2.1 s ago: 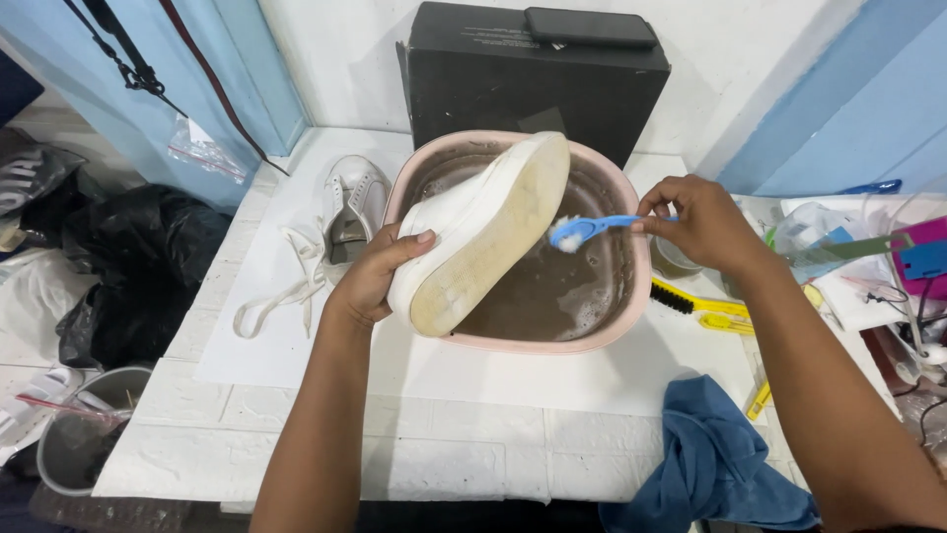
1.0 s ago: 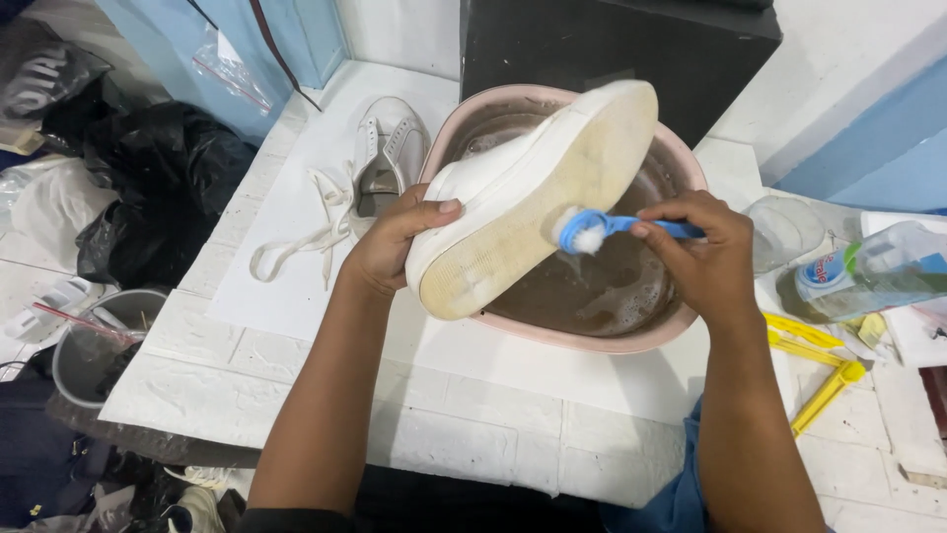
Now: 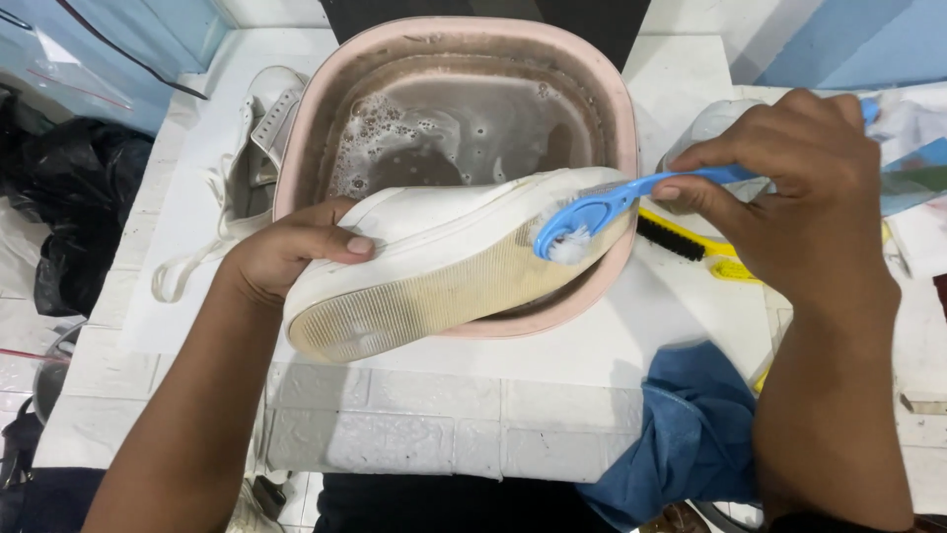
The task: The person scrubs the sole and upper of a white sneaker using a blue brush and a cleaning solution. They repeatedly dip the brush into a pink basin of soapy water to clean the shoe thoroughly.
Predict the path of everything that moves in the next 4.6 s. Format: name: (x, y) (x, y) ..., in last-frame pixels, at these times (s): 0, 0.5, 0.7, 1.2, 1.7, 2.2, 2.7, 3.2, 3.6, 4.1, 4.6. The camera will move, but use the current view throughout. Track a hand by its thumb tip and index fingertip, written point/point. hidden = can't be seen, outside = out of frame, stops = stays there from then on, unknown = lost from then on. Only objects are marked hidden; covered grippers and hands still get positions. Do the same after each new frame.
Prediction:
white sneaker: (456, 261) (451, 224) (412, 163) (412, 160) (412, 183) (409, 184) (366, 208) (344, 195) (355, 187) (332, 199) (357, 225)
blue brush with white bristles: (688, 178) (705, 200) (627, 189) (565, 212) (649, 72) (641, 80) (653, 178) (601, 224) (596, 238) (648, 224) (625, 272)
left hand: (364, 251)/(415, 244) (351, 243)/(378, 243) (318, 201)/(362, 168) (324, 190)/(363, 166) (325, 194)/(370, 175) (314, 198)/(360, 188) (343, 269)/(362, 264) (328, 273)/(356, 267) (332, 259)/(363, 267) (310, 265)/(342, 309) (337, 290)/(348, 320)
right hand: (646, 190)/(673, 178) (693, 204)/(718, 193) (599, 191)/(617, 182) (564, 217)/(561, 215) (624, 75)/(635, 64) (631, 88)/(639, 75) (642, 181)/(638, 171) (590, 226)/(589, 218) (621, 252)/(621, 253) (661, 244)/(662, 236) (628, 309)/(627, 295)

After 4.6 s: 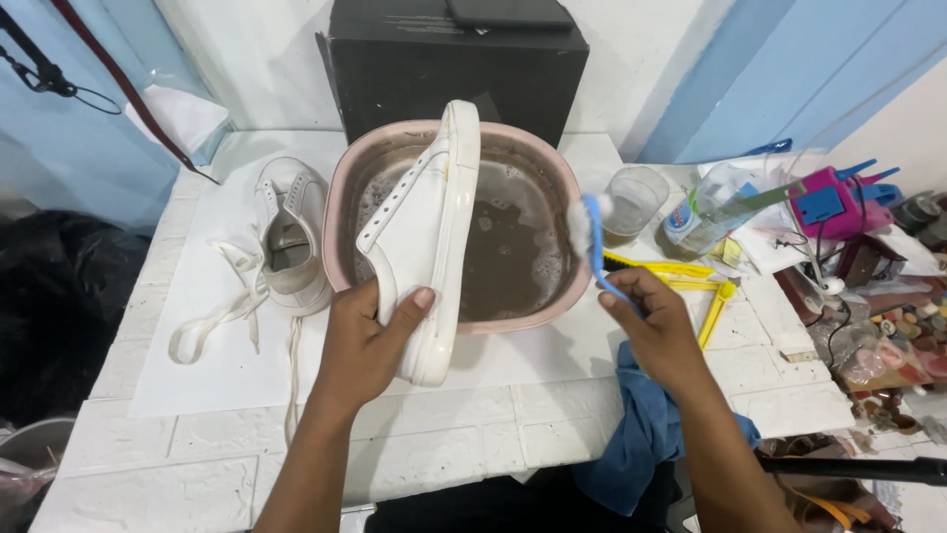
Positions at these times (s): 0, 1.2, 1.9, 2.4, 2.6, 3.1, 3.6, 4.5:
white sneaker: (426, 244) (522, 266) (531, 259) (517, 262) stops
blue brush with white bristles: (599, 269) (652, 276) (681, 248) (802, 149) (810, 128) (801, 228) (819, 193) (810, 163)
left hand: (416, 291)/(416, 320) (477, 256)/(493, 276) (516, 245)/(507, 255) (492, 248)/(498, 252) stops
right hand: (607, 294)/(603, 286) (648, 304)/(633, 297) (697, 275)/(684, 268) (818, 162)/(799, 184) (817, 140)/(814, 158) (823, 243)/(825, 246) (818, 184)/(843, 178) (748, 201)/(735, 203)

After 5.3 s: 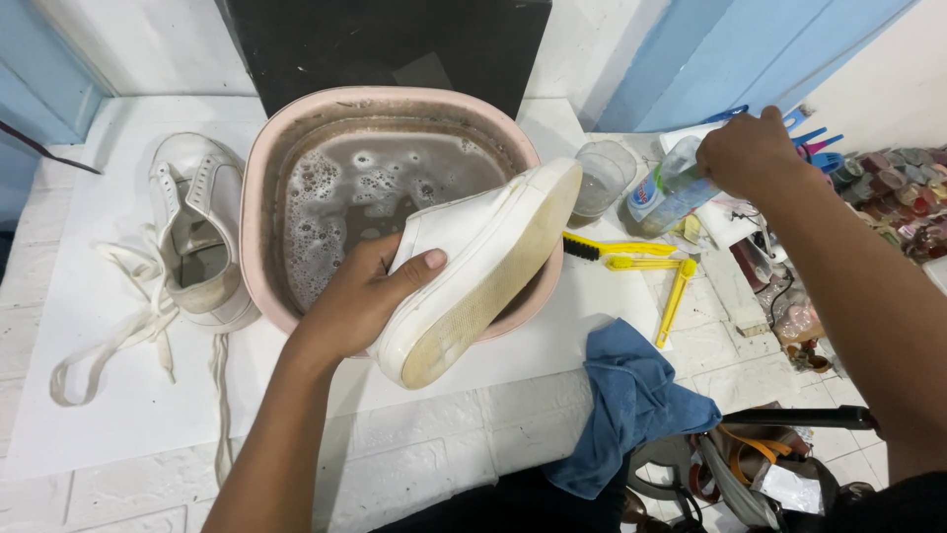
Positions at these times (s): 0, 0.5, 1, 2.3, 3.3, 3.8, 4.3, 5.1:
blue brush with white bristles: (784, 121) (779, 135) (775, 121) (651, 163) (610, 199) (586, 227) (581, 238) (553, 267)
left hand: (443, 254)/(455, 255) (427, 257)/(454, 245) (463, 257)/(477, 232) (468, 253)/(486, 246) (468, 255)/(468, 275) (461, 256)/(452, 281) (458, 256)/(439, 280) (452, 251)/(427, 280)
right hand: (728, 167)/(723, 185) (790, 117)/(796, 109) (779, 111)/(794, 151) (620, 164)/(649, 155) (595, 198)/(622, 190) (568, 229)/(598, 216) (562, 238)/(586, 230) (537, 262)/(575, 267)

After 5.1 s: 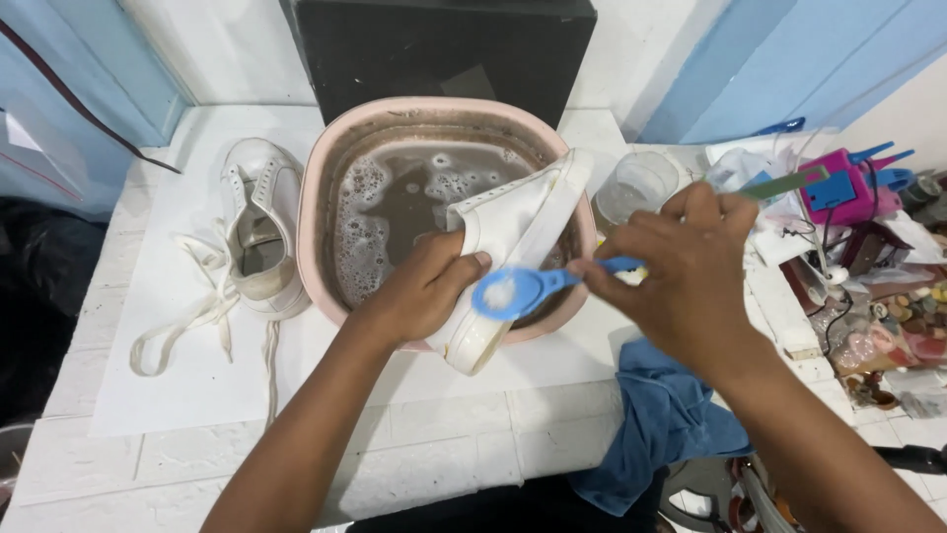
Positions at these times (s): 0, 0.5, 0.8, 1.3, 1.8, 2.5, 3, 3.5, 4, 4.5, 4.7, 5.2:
white sneaker: (509, 255) (509, 253) (514, 254) (511, 250) (516, 243) (560, 221) (558, 221) (556, 226) stops
blue brush with white bristles: (584, 272) (588, 264) (577, 289) (568, 301) (642, 249) (621, 277) (599, 296) (690, 211) (627, 247) (744, 155) (675, 201) (705, 170)
left hand: (486, 253)/(461, 279) (484, 253)/(466, 278) (489, 256)/(467, 279) (488, 251)/(472, 279) (506, 238)/(480, 262) (529, 229)/(499, 249) (525, 235)/(498, 252) (519, 228)/(520, 267) (518, 231)/(521, 270) (524, 238)/(498, 256) (526, 237)/(499, 255) (533, 237)/(516, 259)
right hand: (568, 266)/(606, 273) (572, 258)/(617, 265) (549, 285)/(591, 287) (544, 295)/(582, 291) (613, 243)/(655, 250) (598, 267)/(648, 261) (576, 273)/(633, 294) (681, 199)/(703, 208) (605, 243)/(639, 242) (711, 141)/(738, 143) (653, 197)/(675, 198) (671, 161)/(699, 171)

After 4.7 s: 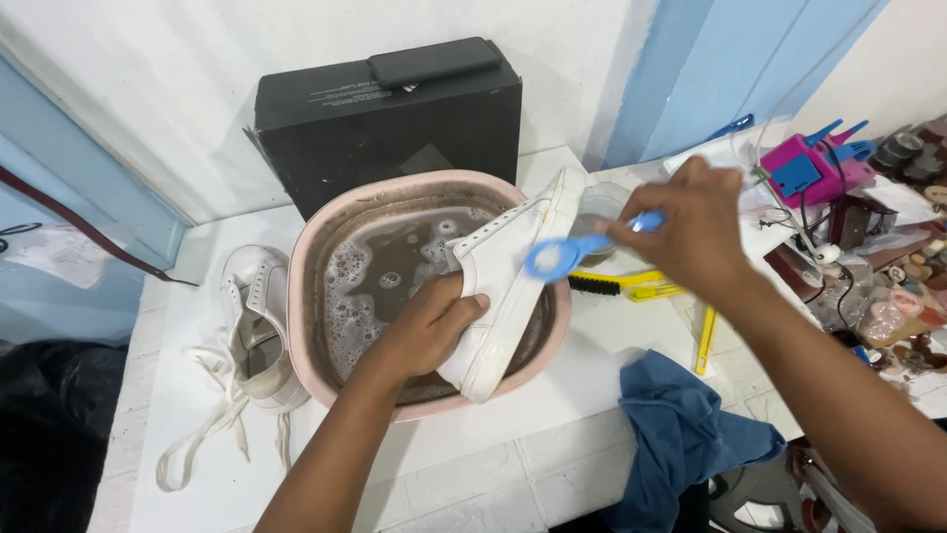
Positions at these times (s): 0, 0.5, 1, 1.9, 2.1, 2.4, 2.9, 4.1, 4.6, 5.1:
blue brush with white bristles: (621, 231) (641, 198) (665, 171) (651, 161) (660, 155) (677, 164) (656, 180) (645, 211) (657, 200) (633, 235)
left hand: (484, 296)/(463, 318) (488, 297)/(479, 319) (490, 297)/(480, 317) (493, 298)/(485, 320) (492, 296)/(485, 317) (493, 298)/(484, 320) (493, 298)/(475, 322) (475, 293)/(485, 328) (482, 300)/(459, 322) (478, 292)/(492, 320)
right hand: (600, 231)/(622, 228) (609, 197)/(637, 199) (635, 161)/(659, 177) (634, 136)/(664, 163) (650, 123)/(674, 155) (670, 135)/(688, 163) (650, 149)/(665, 179) (634, 186)/(659, 203) (656, 170)/(656, 190) (626, 214)/(644, 230)

